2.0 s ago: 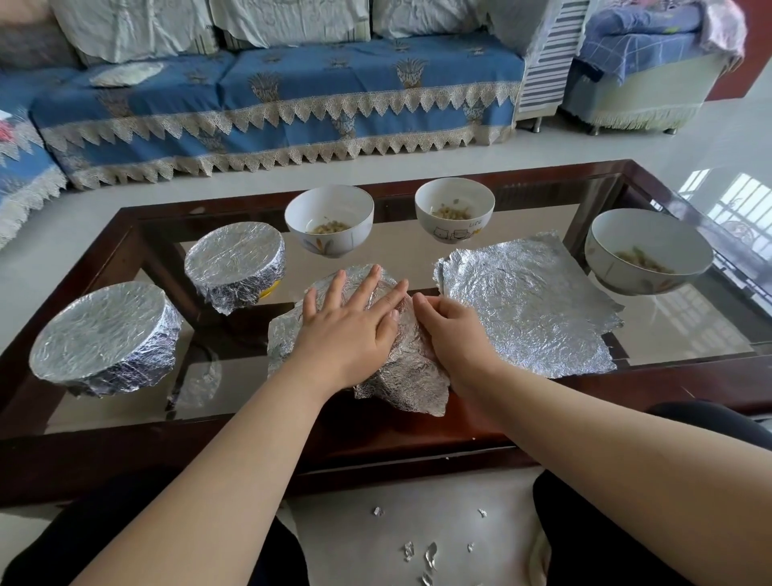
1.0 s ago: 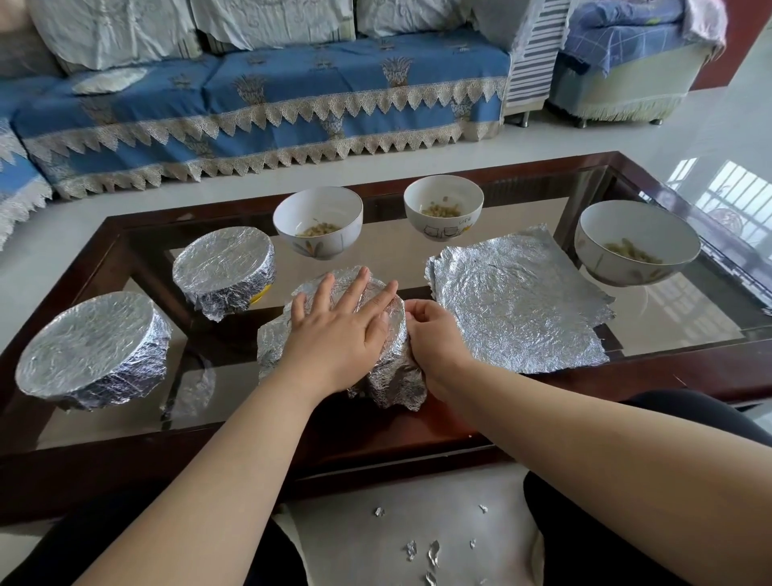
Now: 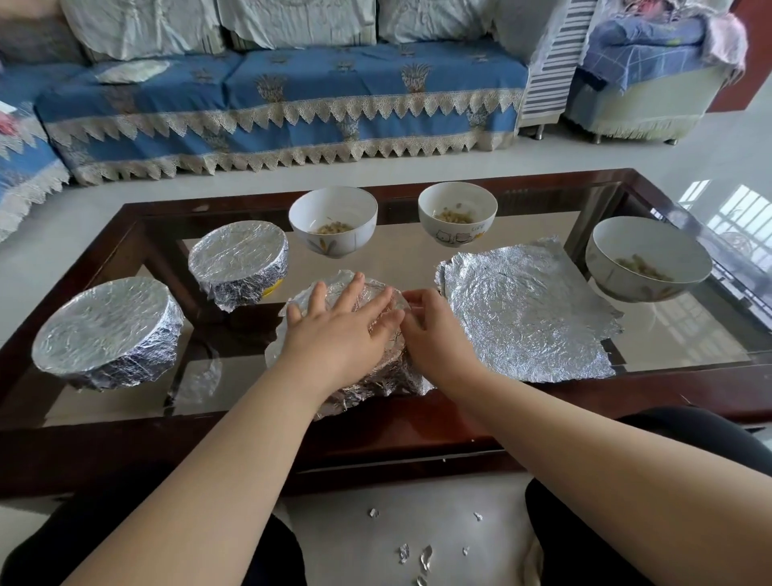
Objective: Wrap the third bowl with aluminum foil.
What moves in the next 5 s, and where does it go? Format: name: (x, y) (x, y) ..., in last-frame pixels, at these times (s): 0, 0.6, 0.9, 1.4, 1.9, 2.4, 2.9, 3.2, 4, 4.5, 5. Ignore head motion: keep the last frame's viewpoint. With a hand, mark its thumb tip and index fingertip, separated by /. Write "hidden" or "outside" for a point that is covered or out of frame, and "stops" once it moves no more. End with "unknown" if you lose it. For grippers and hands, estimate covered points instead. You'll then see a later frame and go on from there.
left hand: (399, 310)/(391, 282) (390, 326)/(399, 288) (390, 325)/(401, 288) (390, 324)/(402, 288) (386, 321)/(401, 288) (401, 313)/(383, 281) (398, 376)/(373, 295) (399, 377)/(373, 298) (399, 368)/(372, 298) (399, 367)/(371, 298) (397, 318)/(409, 279)
right hand: (399, 308)/(399, 299) (413, 302)/(404, 317) (411, 301)/(413, 321) (407, 304)/(404, 313) (417, 316)/(407, 312) (397, 299)/(394, 299) (404, 294)/(402, 311) (410, 302)/(403, 311) (409, 300)/(406, 307) (418, 300)/(409, 305) (427, 290)/(410, 292)

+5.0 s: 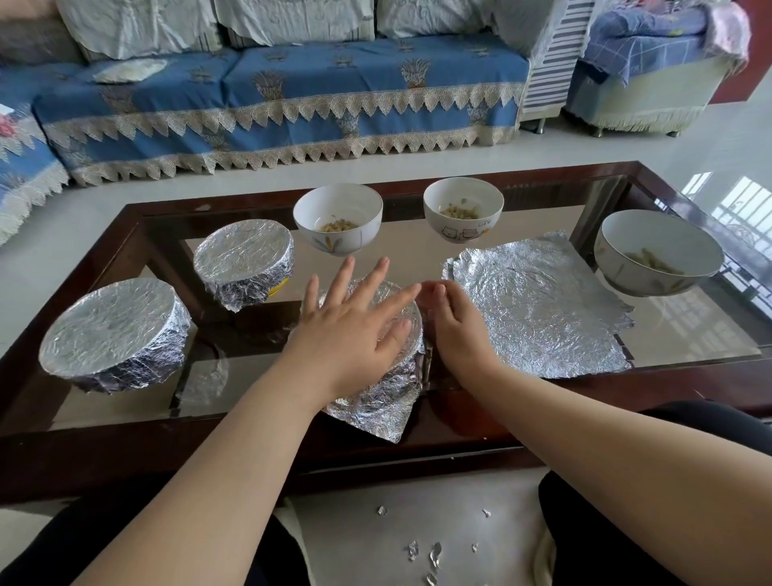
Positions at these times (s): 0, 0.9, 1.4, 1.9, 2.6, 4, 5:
left hand: (407, 316)/(418, 276) (421, 330)/(421, 287) (421, 327)/(419, 285) (410, 315)/(409, 276) (401, 311)/(403, 272) (406, 312)/(395, 276) (401, 307)/(393, 273)
right hand: (435, 287)/(419, 289) (416, 299)/(417, 314) (423, 309)/(419, 317) (419, 297)/(419, 336) (411, 306)/(404, 314) (412, 305)/(407, 319) (417, 327)/(411, 329)

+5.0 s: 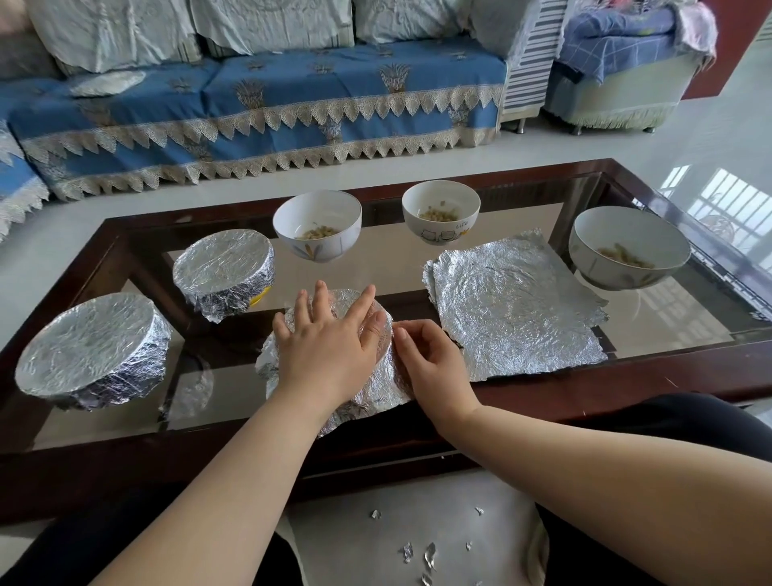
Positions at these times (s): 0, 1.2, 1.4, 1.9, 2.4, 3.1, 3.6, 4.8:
left hand: (379, 312)/(371, 278) (400, 329)/(368, 281) (397, 328)/(368, 280) (395, 325)/(367, 279) (395, 323)/(364, 278) (382, 312)/(363, 278) (367, 314)/(363, 277) (384, 332)/(378, 285)
right hand: (395, 330)/(390, 332) (394, 334)/(391, 327) (396, 339)/(391, 323) (394, 335)/(398, 315) (404, 325)/(397, 316) (399, 332)/(399, 296) (386, 319)/(373, 329) (394, 314)/(386, 316)

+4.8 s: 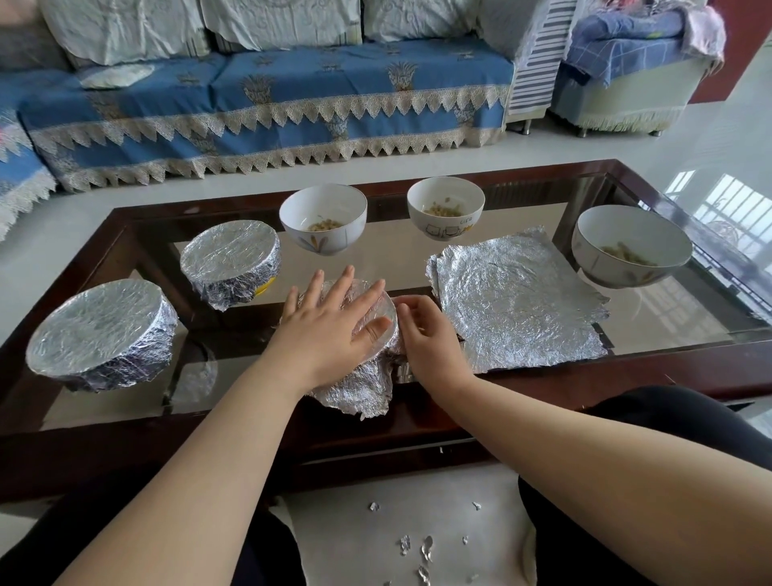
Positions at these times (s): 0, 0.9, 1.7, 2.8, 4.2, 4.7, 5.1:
left hand: (388, 321)/(383, 276) (387, 315)/(383, 278) (379, 313)/(386, 277) (379, 310)/(386, 278) (377, 307)/(382, 275) (376, 302)/(375, 270) (383, 297)/(358, 266)
right hand: (397, 305)/(389, 307) (398, 309)/(397, 313) (394, 298)/(398, 320) (402, 312)/(385, 312) (394, 312)/(382, 310) (395, 286)/(376, 325) (380, 295)/(392, 328)

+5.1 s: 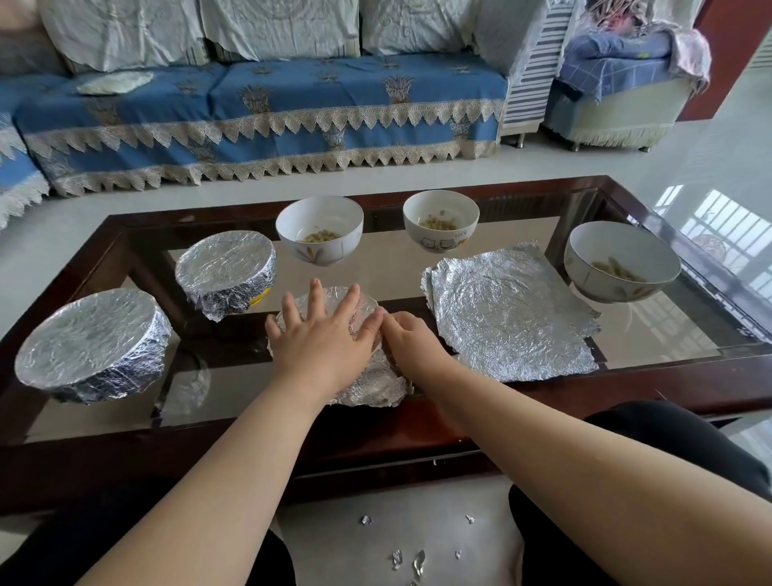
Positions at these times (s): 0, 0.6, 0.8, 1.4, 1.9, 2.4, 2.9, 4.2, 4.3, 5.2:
left hand: (378, 310)/(355, 278) (397, 332)/(344, 290) (396, 330)/(343, 287) (395, 329)/(342, 288) (370, 305)/(346, 282) (366, 313)/(359, 280) stops
right hand: (375, 307)/(387, 341) (381, 310)/(371, 327) (380, 314)/(370, 320) (380, 314)/(383, 316) (375, 314)/(379, 320) (378, 322)/(377, 322) (379, 319)/(363, 313) (372, 328)/(371, 324) (372, 330)/(376, 328) (373, 329)/(358, 324)

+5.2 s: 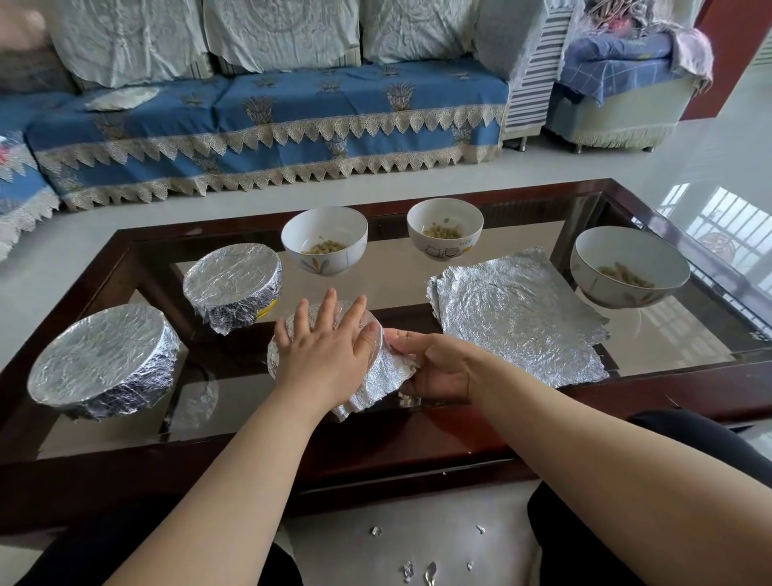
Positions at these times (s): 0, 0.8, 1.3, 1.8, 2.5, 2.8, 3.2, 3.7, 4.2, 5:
left hand: (370, 322)/(361, 289) (371, 322)/(361, 289) (370, 322)/(359, 290) (368, 321)/(358, 289) (364, 320)/(357, 288) (363, 315)/(356, 286) (378, 330)/(346, 291) (380, 338)/(363, 296) (379, 336)/(359, 296) (374, 332)/(357, 296)
right hand: (379, 340)/(364, 336) (384, 338)/(370, 338) (380, 333)/(378, 353) (381, 334)/(374, 345) (373, 319)/(367, 354) (375, 327)/(381, 363) (375, 305)/(384, 324) (389, 316)/(373, 338) (388, 322)/(378, 346) (391, 333)/(387, 341)

